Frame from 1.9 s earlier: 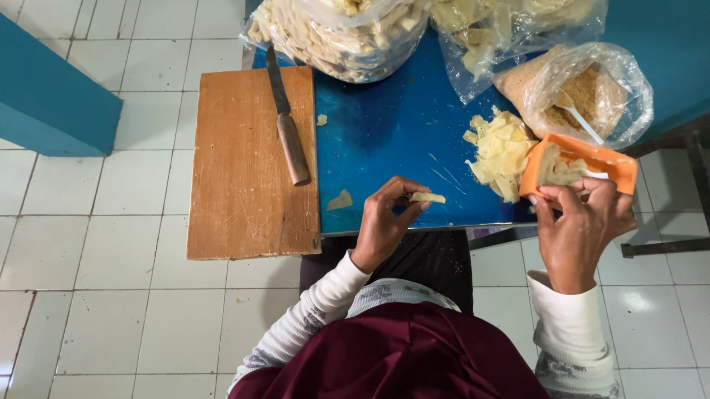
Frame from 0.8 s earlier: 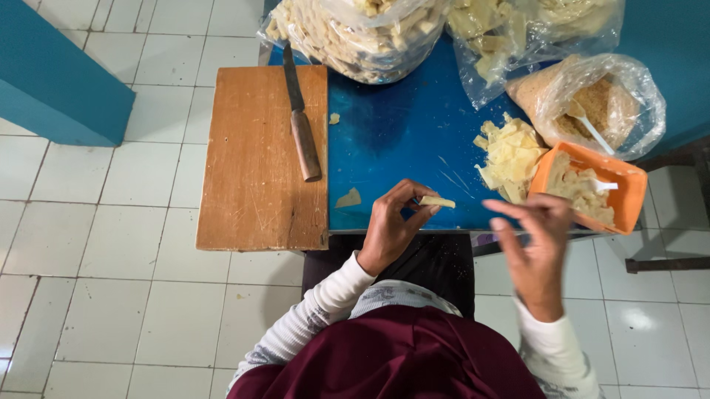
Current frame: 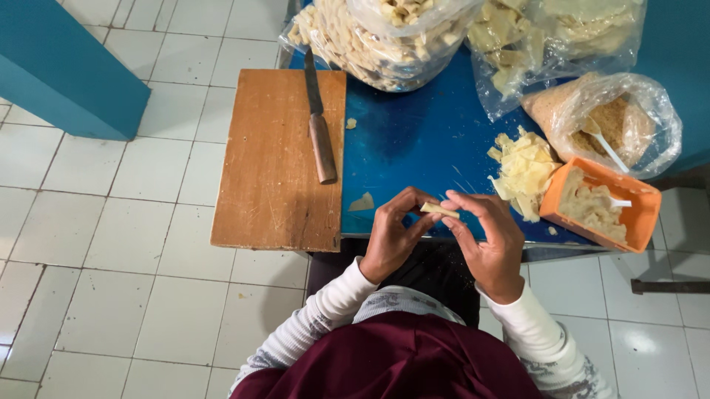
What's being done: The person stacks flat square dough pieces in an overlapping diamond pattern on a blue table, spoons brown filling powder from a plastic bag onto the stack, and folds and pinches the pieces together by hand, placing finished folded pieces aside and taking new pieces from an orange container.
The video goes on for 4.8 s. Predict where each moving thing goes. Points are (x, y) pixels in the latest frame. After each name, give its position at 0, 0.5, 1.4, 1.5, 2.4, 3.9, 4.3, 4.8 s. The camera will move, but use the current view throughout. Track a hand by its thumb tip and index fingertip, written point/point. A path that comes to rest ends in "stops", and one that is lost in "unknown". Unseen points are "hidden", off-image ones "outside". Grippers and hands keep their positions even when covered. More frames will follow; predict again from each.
stack of square dough wrappers: hidden hidden hidden hidden (540, 90) (421, 176) (430, 183) (432, 190)
left hand: (441, 216)/(437, 206) (429, 211)/(400, 165) (447, 230)/(431, 175) (448, 230)/(432, 176) (442, 219)/(429, 169) (406, 173)/(423, 169) (410, 180)/(424, 183) (411, 182)/(427, 182)
right hand: (443, 216)/(451, 192) outside (549, 23)/outside (561, 14)/outside (539, 72)/(542, 63) (433, 182)/(436, 163) (446, 175)/(447, 174) (451, 182)/(437, 160)

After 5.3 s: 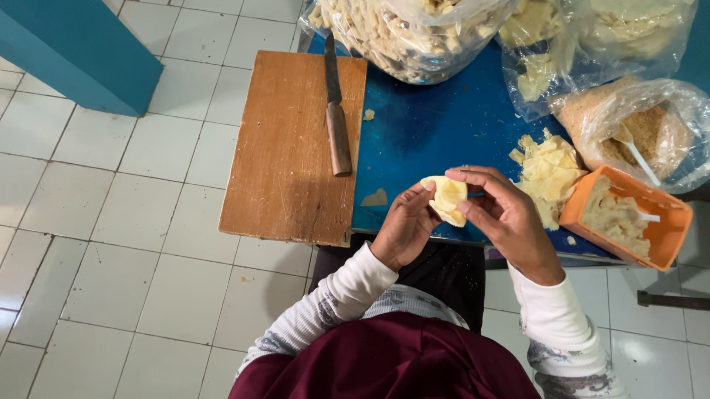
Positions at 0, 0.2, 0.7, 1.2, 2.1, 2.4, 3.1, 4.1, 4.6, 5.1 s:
stack of square dough wrappers: (447, 197) (453, 203) (459, 206) (462, 205) (456, 194) (452, 191) (441, 185) (432, 185) (423, 180) (425, 178)
thin square dough wrapper: hidden hidden hidden hidden hidden hidden hidden (451, 174) (472, 118) (455, 139)
left hand: (428, 184)/(446, 183) (431, 187)/(446, 190) (451, 206)/(437, 171) (442, 203)/(453, 197) (429, 194)/(431, 179) (426, 190)/(423, 177) (440, 192)/(426, 173) (421, 179)/(421, 180) (406, 176)/(408, 175) (402, 175)/(409, 173)
right hand: (458, 205)/(452, 176) (463, 185)/(457, 176) (460, 182)/(461, 167) (470, 194)/(463, 169) (466, 203)/(474, 163) (464, 209)/(482, 163) (457, 194)/(459, 191) (463, 181)/(458, 182) (470, 133)/(469, 128) (464, 174)/(453, 149)

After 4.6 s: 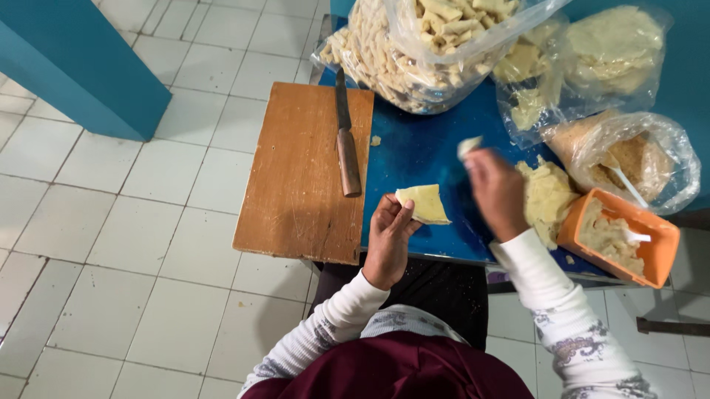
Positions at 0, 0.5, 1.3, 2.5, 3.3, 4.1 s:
stack of square dough wrappers: (424, 204) (425, 202) (427, 203) (427, 219) (431, 200) (434, 204)
thin square dough wrapper: (469, 146) (455, 165) stops
left hand: (407, 200)/(409, 199) (403, 199)/(410, 197) (414, 199)/(424, 204) (430, 219)/(421, 214) (412, 199)/(416, 204) (428, 208)/(427, 210)
right hand: (467, 160)/(466, 156) (463, 199)/(452, 175) (440, 205)/(442, 204) (459, 185)/(455, 183) (444, 206)/(449, 196) (448, 207)/(447, 209)

